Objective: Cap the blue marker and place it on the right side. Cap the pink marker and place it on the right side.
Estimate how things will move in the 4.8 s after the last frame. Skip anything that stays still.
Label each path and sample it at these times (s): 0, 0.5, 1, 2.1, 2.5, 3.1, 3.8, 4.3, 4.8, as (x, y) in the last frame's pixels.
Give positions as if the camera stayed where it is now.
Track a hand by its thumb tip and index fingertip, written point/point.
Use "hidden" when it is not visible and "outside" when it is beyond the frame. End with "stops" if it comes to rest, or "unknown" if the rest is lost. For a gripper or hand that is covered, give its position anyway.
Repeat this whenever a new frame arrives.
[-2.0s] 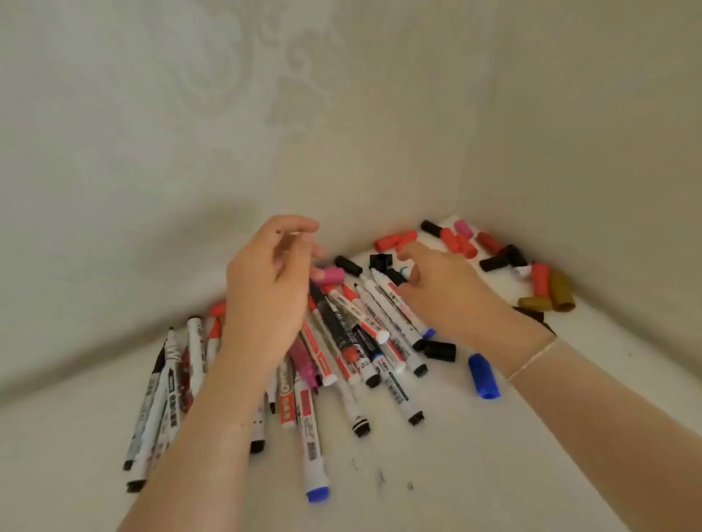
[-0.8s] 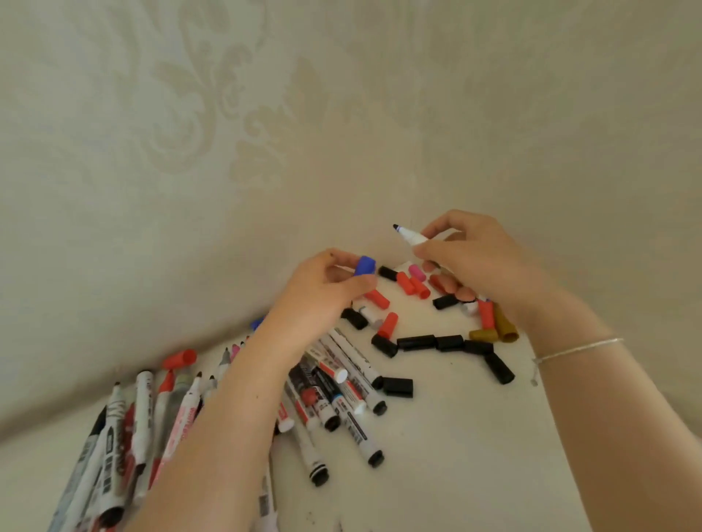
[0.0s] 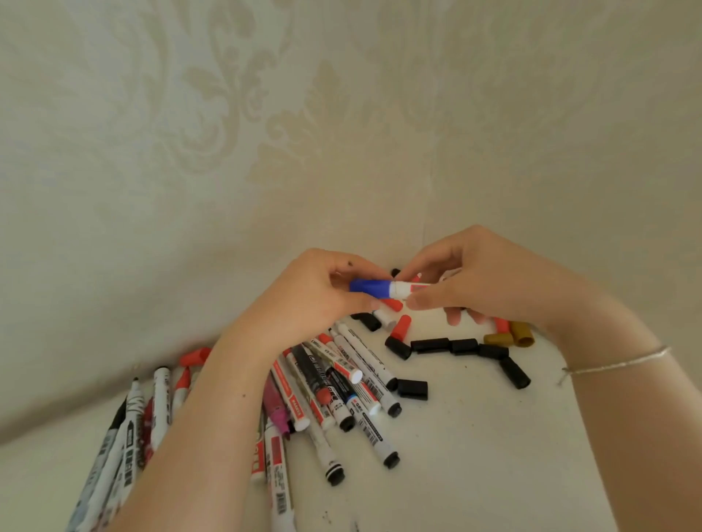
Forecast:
white marker with blue tip: (422, 290) (422, 272) (406, 267) (410, 278) (516, 354) (572, 381) (633, 410) (633, 410) hidden
blue marker cap: (371, 289) (359, 271) (360, 267) (339, 249) (453, 298) (559, 358) (572, 362) stops
large pink cap: (305, 321) (305, 321) (305, 321) (305, 321) (305, 321) (305, 321) (305, 321) (299, 317) (294, 294)
left hand: (378, 303)/(399, 281) (376, 240)/(382, 275) (373, 233)/(376, 273) (359, 225)/(356, 239) (434, 279)/(422, 259) (518, 375)/(523, 355) (269, 326)/(288, 317) (261, 334)/(273, 320) (249, 317)/(265, 311)
right hand: (401, 300)/(392, 292) (390, 249)/(390, 268) (372, 272)/(366, 260) (375, 259)/(358, 251) (486, 331)/(474, 322) (607, 388)/(595, 358) (323, 319)/(320, 308) (296, 315)/(309, 315) (300, 301)/(290, 281)

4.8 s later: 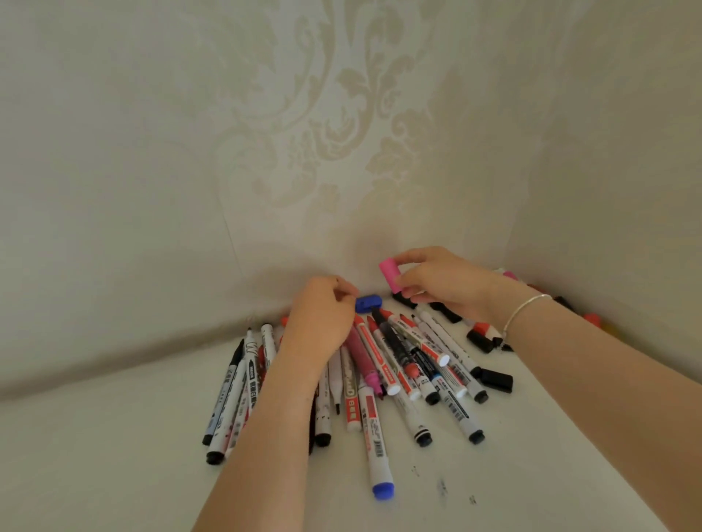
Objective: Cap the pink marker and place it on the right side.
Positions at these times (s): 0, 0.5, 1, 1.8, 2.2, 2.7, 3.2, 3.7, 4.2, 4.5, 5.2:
pink double-ended marker: (362, 358) (362, 358) (396, 303) (389, 277) (374, 254) (379, 266) (386, 270) (376, 266) (398, 251) (462, 246) (589, 253)
large pink cap: (392, 275) (389, 274) (408, 227) (415, 220) (423, 231) (402, 240) (401, 243) (383, 240) (375, 238) (465, 263) (595, 303)
left hand: (349, 290)/(361, 288) (360, 312)/(339, 311) (398, 267)/(402, 275) (385, 259)/(409, 258) (372, 247)/(389, 253) (394, 259)/(402, 259) (408, 267)/(402, 273) (396, 254)/(393, 270) (395, 272)/(398, 241) (377, 257)/(395, 258) (502, 262)/(508, 256)
right hand: (397, 283)/(385, 265) (388, 278)/(385, 284) (404, 230)/(400, 227) (410, 217)/(406, 200) (420, 229)/(415, 223) (396, 245)/(397, 224) (395, 253)/(386, 242) (365, 259)/(360, 246) (388, 258)/(384, 238) (444, 258)/(456, 247) (554, 259)/(556, 262)

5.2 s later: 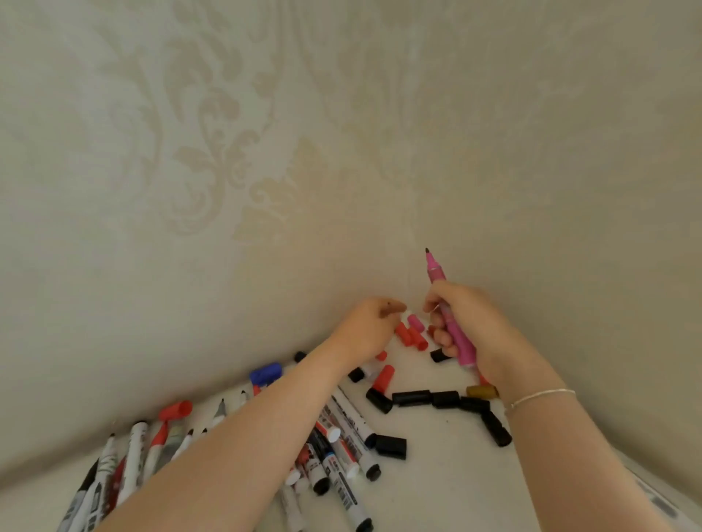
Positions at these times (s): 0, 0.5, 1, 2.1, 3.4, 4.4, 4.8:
pink double-ended marker: (445, 304) (460, 303) (426, 278) (318, 309) (311, 296) (521, 391) (607, 515)
large pink cap: (464, 350) (478, 349) (456, 330) hidden hidden (583, 460) outside
small pink cap: (416, 322) (399, 301) (376, 271) (287, 293) (281, 280) (473, 345) (542, 442)
left hand: (395, 310)/(404, 301) (416, 313)/(412, 319) (389, 270)/(380, 258) (322, 307)/(331, 285) (318, 257)/(304, 292) (406, 285)/(425, 270) (405, 383)/(418, 379)
right hand: (428, 307)/(429, 311) (438, 306)/(440, 313) (404, 256)/(394, 282) (319, 313)/(304, 308) (306, 309)/(319, 309) (489, 361)/(502, 370) (555, 435)/(559, 428)

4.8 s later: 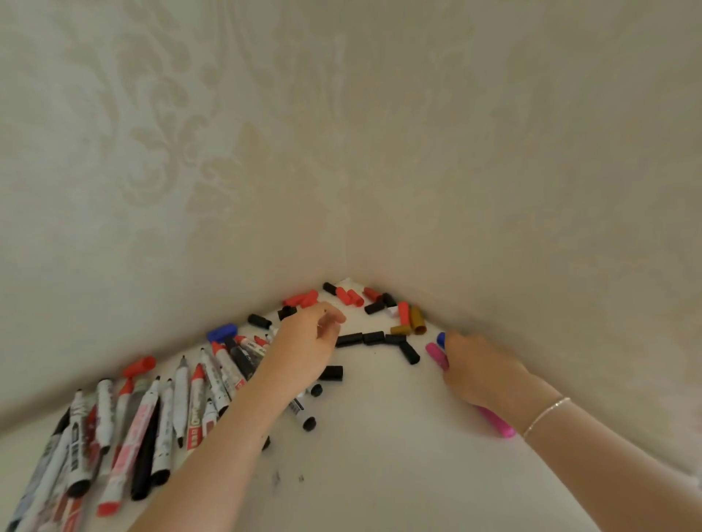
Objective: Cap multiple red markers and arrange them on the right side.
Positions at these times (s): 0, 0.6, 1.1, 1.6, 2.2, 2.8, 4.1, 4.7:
white marker with red tip: (261, 353) (261, 353) (261, 353) (212, 316) (214, 319) (207, 319) (164, 326) (331, 323)
red marker cap: (310, 296) (310, 296) (310, 296) (310, 296) (310, 296) (277, 260) (202, 285) (322, 273)
left hand: (338, 322)/(348, 319) (225, 338)/(239, 333) (216, 347)/(223, 341) (219, 308)/(229, 327) (227, 309)/(236, 312) (219, 300)/(234, 306) (196, 301)/(211, 299) (215, 308)/(225, 295)
right hand: (445, 348)/(450, 346) (321, 329)/(310, 330) (263, 351)/(272, 342) (228, 344)/(232, 334) (311, 300)/(306, 292) (279, 272)/(272, 259) (190, 283)/(200, 278) (327, 285)/(308, 270)

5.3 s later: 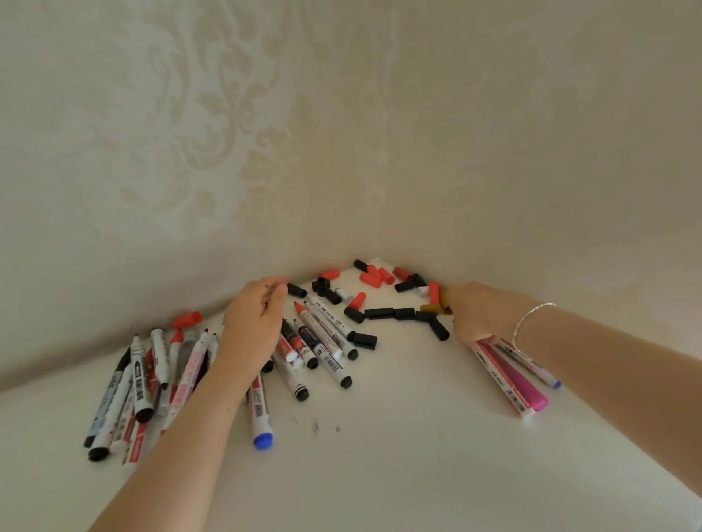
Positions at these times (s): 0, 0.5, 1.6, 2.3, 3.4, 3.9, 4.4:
white marker with red tip: (501, 377) hidden (457, 365) stops
white marker with red tip: (319, 331) (319, 331) (271, 287) (294, 252) (291, 272) (293, 273) (298, 283)
red marker cap: (371, 280) (371, 280) (371, 280) (371, 280) (348, 231) (323, 228) (311, 255)
left hand: (283, 286)/(288, 276) (248, 283)/(259, 272) (265, 269)/(288, 281) (300, 234)/(316, 241) (304, 255)/(312, 252) (308, 257)/(322, 258) (312, 261)/(324, 267)
right hand: (466, 330)/(457, 318) (333, 294)/(330, 300) (263, 292)/(279, 291) (383, 287)/(366, 281) (345, 229)/(335, 233) (321, 221)/(317, 226) (308, 247)/(307, 254)

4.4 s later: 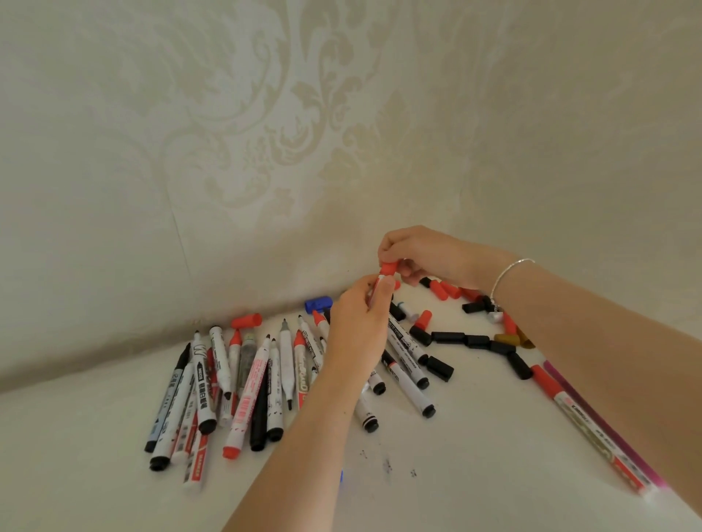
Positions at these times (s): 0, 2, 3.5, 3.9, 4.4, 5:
white marker with red tip: (375, 298) (567, 442) hidden hidden hidden hidden
red marker cap: (388, 268) (526, 390) hidden hidden hidden hidden
white marker with red tip and label: (349, 359) (349, 359) (349, 359) (344, 299) (353, 284) (348, 278)
red marker cap: (423, 320) (423, 320) (402, 268) (385, 253) (375, 237) (363, 246)
left hand: (391, 275)/(401, 283) (310, 306)/(311, 305) (345, 313)/(315, 325) (348, 279)/(339, 293) (366, 274)/(361, 279) (361, 264)/(360, 264)
right hand: (384, 258)/(384, 266) (516, 389)/(504, 370) (397, 274)/(399, 264) (383, 252)/(384, 243) (374, 236)/(371, 223) (359, 243)/(366, 237)

